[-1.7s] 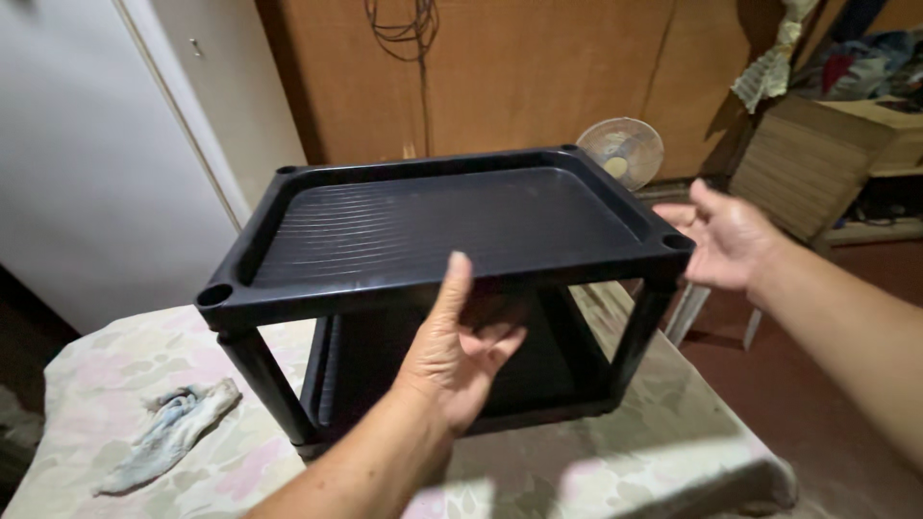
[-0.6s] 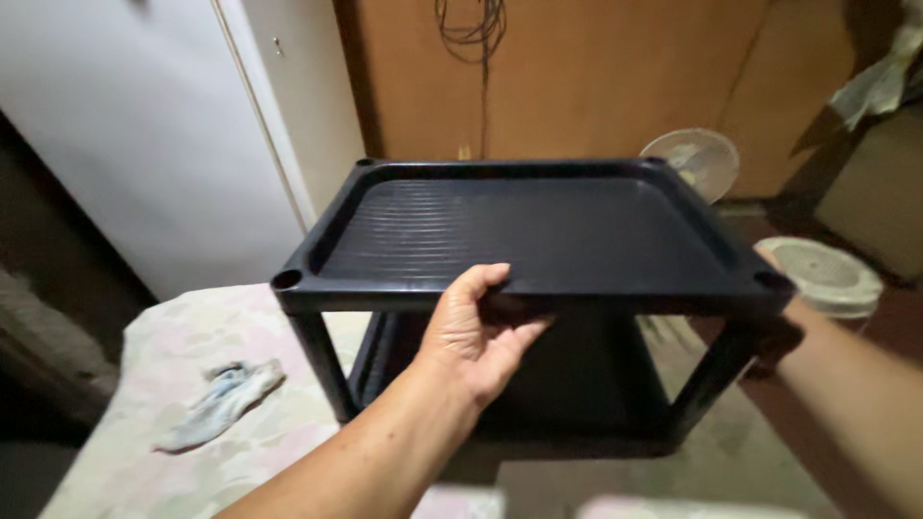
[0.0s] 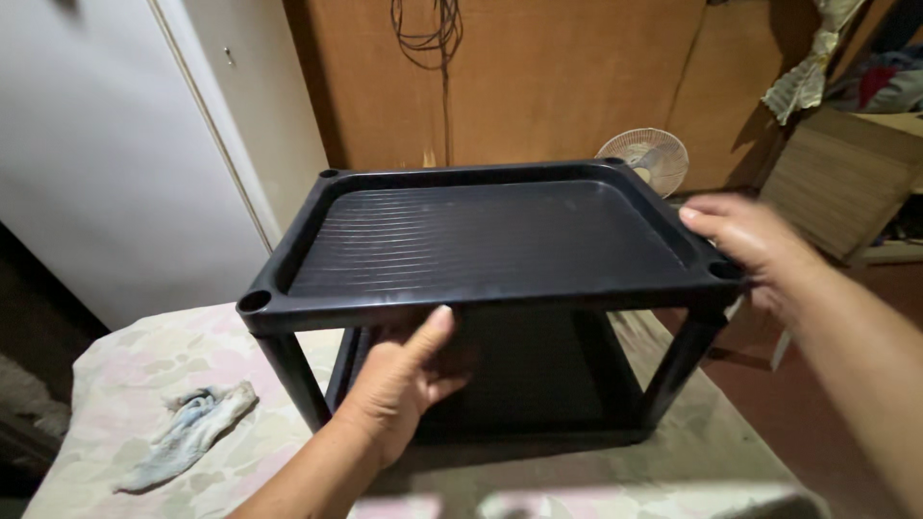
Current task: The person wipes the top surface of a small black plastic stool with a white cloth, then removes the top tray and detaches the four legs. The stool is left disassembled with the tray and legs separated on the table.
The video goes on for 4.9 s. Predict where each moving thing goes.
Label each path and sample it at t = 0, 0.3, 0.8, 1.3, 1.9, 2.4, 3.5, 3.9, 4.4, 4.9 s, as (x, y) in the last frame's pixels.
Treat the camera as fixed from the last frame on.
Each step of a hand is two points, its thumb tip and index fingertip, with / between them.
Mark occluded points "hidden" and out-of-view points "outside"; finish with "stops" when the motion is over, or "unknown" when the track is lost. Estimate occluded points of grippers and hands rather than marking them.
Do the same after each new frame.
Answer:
black plastic tray: (490, 238) (481, 245) (485, 239) (497, 238) (489, 252) (522, 268) (544, 247) (556, 257) (551, 277) (531, 261)
black plastic tube leg: (293, 382) (269, 360) (300, 373) (315, 374) (328, 388) stops
left hand: (445, 315)/(451, 323) (370, 345)/(368, 333) (322, 352)/(299, 336) (334, 363)/(324, 328) (312, 221)/(333, 236) (358, 203)/(374, 208) (586, 179)/(570, 146) (589, 188)/(583, 181) (607, 176)/(596, 168) (584, 158)/(583, 146)
right hand: (689, 210)/(674, 211) (567, 368)/(536, 371) (469, 248)/(461, 247) (476, 266)/(472, 264) (465, 208)/(461, 227) (412, 232)/(414, 229) (696, 212)/(660, 230) (712, 214)/(681, 229) (627, 215)/(619, 223) (645, 217)/(637, 227)

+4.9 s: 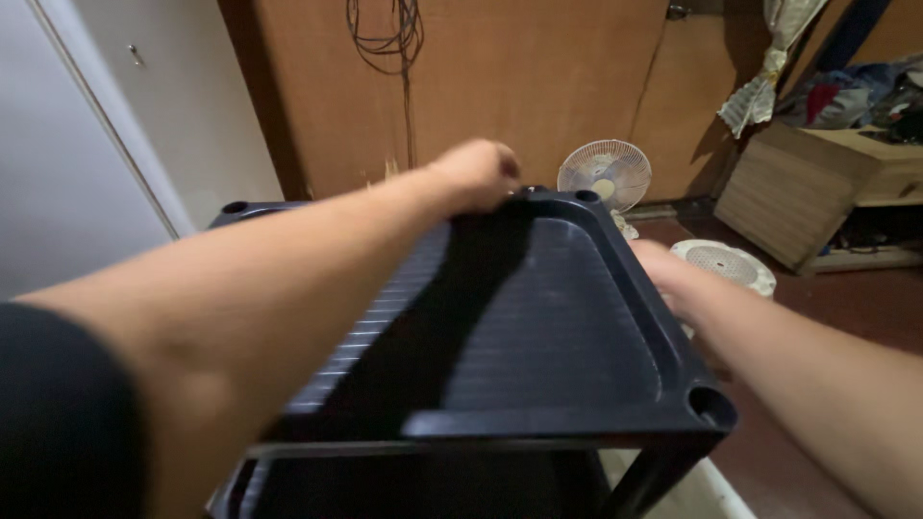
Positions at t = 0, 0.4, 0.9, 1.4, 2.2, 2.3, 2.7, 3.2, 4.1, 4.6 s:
black plastic tray: (454, 317) (408, 312) (455, 310) (468, 318) (400, 320) (399, 319) (470, 282) (459, 291) (434, 253) (439, 255)
black plastic tube leg: outside outside outside outside outside outside outside outside (132, 514) (132, 514)
left hand: (519, 190)/(519, 174) (232, 200)/(240, 198) (254, 266)/(274, 218) (316, 252)/(318, 233) (154, 365)/(160, 419) (157, 369)/(158, 412) (140, 396)/(184, 378) (177, 459)/(191, 418) (96, 297)/(140, 309) (173, 308)/(194, 315)
right hand: (588, 257)/(581, 267) (582, 185)/(567, 183) (327, 218)/(323, 189) (332, 218)/(332, 204) unknown

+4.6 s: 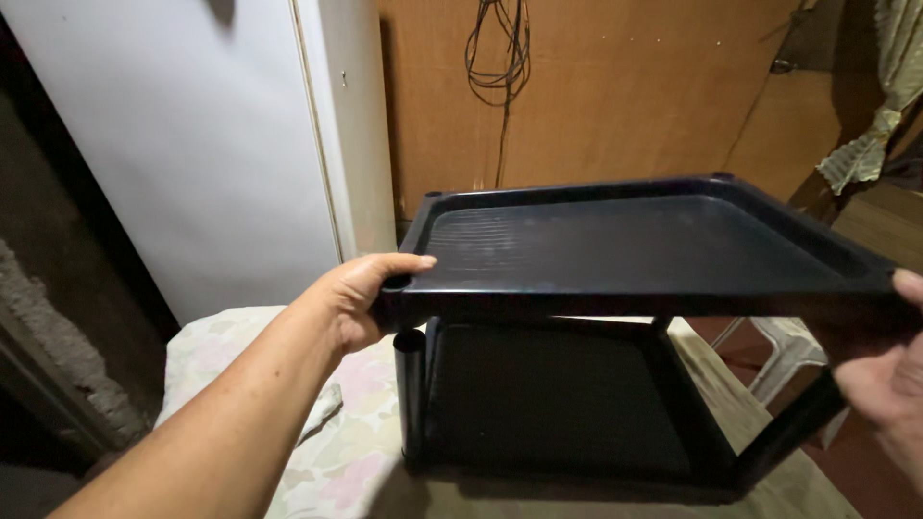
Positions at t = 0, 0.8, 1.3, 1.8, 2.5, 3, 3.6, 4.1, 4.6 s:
black plastic tray: (613, 245) (605, 250) (609, 244) (541, 172) (294, 190) (196, 307) (212, 335) (147, 379) (102, 445)
white and blue cloth: (323, 409) (323, 409) (323, 409) (323, 409) (323, 409) (323, 409) (323, 409) (340, 398) (166, 305)
left hand: (430, 262)/(433, 271) (422, 272)/(425, 272) (458, 222)/(463, 235) (364, 206)/(370, 212) (168, 289)/(164, 290) (50, 470)/(75, 446) (55, 512)/(60, 490) outside outside
right hand: (890, 275)/(845, 252) (877, 279)/(838, 262) (879, 289)/(855, 301) (870, 295)/(883, 293) (817, 300)/(814, 325) unknown

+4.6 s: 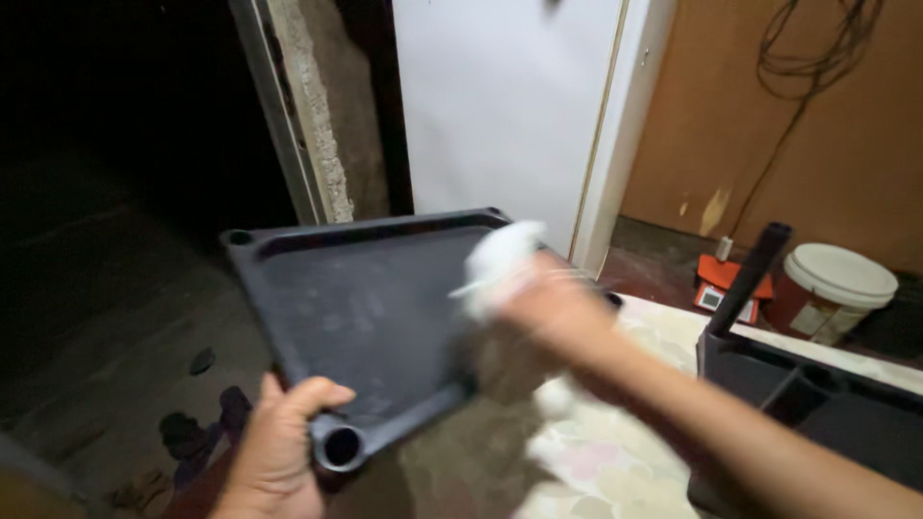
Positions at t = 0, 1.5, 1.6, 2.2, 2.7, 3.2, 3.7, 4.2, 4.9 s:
black plastic tray: (397, 317) (407, 237) (413, 243) (437, 321) (470, 347) (506, 378) (518, 352) stops
black plastic stool base with legs: (829, 418) (829, 418) (829, 418) (829, 418) (829, 418) (829, 418) (829, 418) outside outside
white and blue cloth: (500, 267) (420, 219) (505, 239) (535, 324) (666, 270) (848, 307) (893, 479) (786, 468) (786, 468)
black plastic tube leg: (786, 404) (786, 404) (786, 404) (786, 404) (786, 404) (786, 404) (786, 404) (741, 422) (770, 422)
left hand: (342, 387)/(325, 351) (334, 249)/(351, 209) (320, 264)/(340, 215) (367, 363)/(367, 327) (423, 411)/(406, 381) (464, 476)/(452, 497) (646, 429)/(646, 403) (789, 432)/(769, 410) (814, 425)/(770, 424)
right hand: (510, 324)/(511, 322) (478, 265)/(470, 242) (533, 263)/(531, 253) (555, 334)/(545, 330) (696, 219)/(675, 216) (922, 245)/(902, 231) (912, 412)/(889, 412) outside/(750, 516) outside

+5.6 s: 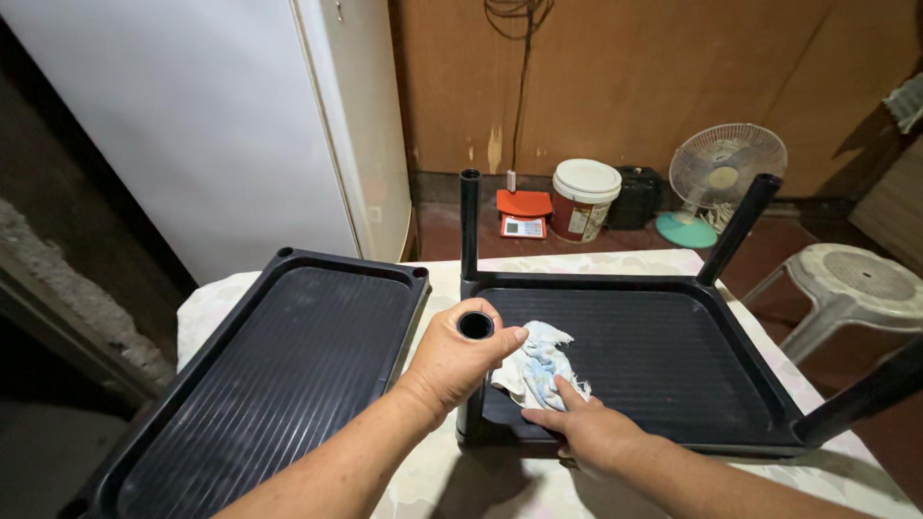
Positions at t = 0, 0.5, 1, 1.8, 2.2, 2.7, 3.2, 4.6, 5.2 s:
black plastic stool base with legs: (620, 360) (614, 363) (600, 356) (586, 363) (584, 361) (591, 361) (594, 362) (619, 362) (623, 358)
black plastic tube leg: (472, 375) (468, 376) (466, 374) (468, 373) (465, 382) (469, 376) (467, 376) (477, 374) (443, 299)
left hand: (524, 334)/(500, 343) (519, 333)/(496, 340) (520, 335)/(496, 345) (517, 323)/(499, 340) (524, 354)/(497, 356) (527, 344)/(512, 340) (530, 330)/(509, 347) (483, 366)/(487, 335) (445, 248)/(421, 228)

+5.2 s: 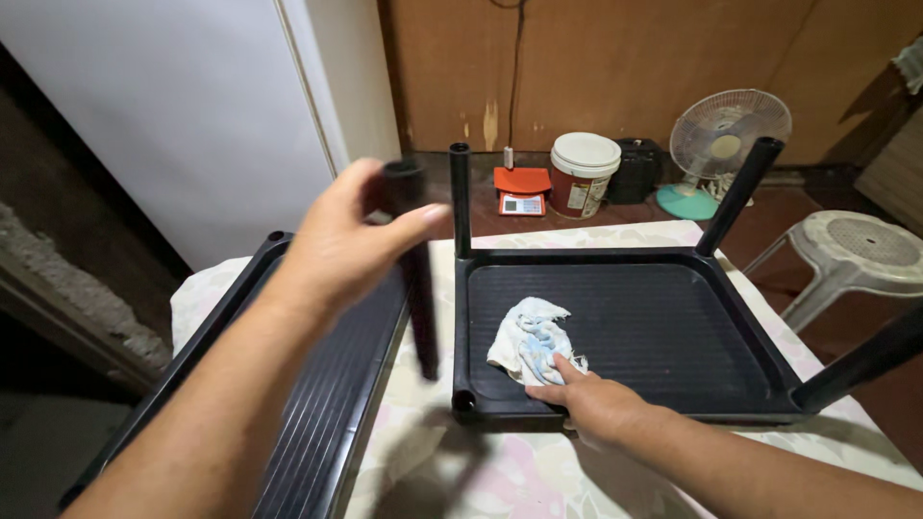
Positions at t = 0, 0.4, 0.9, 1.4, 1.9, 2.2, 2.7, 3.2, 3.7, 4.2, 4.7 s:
black plastic stool base with legs: (613, 332) (612, 329) (619, 338) (610, 341) (607, 339) (609, 336) (605, 340) (605, 336) (595, 344) (609, 325) (604, 324)
black plastic tube leg: (417, 274) (267, 415) (295, 418) stops
black plastic tube leg: (461, 202) (461, 202) (461, 202) (463, 200) (469, 201) (465, 200) (473, 198) (452, 202) (455, 188) (454, 171) (453, 174)
left hand: (432, 222)/(408, 203) (311, 339)/(285, 332) (454, 181)/(415, 138) (477, 155)/(469, 148) (486, 153)/(465, 143) (489, 159)/(476, 149) (500, 151)/(476, 149) (481, 141)/(468, 157) (493, 127)/(481, 141) (506, 131)/(481, 137) (505, 164)/(483, 155)
right hand: (575, 426)/(527, 393) (571, 426)/(528, 394) (584, 438)/(532, 403) (579, 440)/(529, 406) (577, 441)/(530, 406) (577, 441)/(530, 404) (584, 436)/(530, 407) (601, 429)/(545, 407) (595, 440)/(533, 416) (548, 430)/(507, 398) (547, 443)/(509, 403)

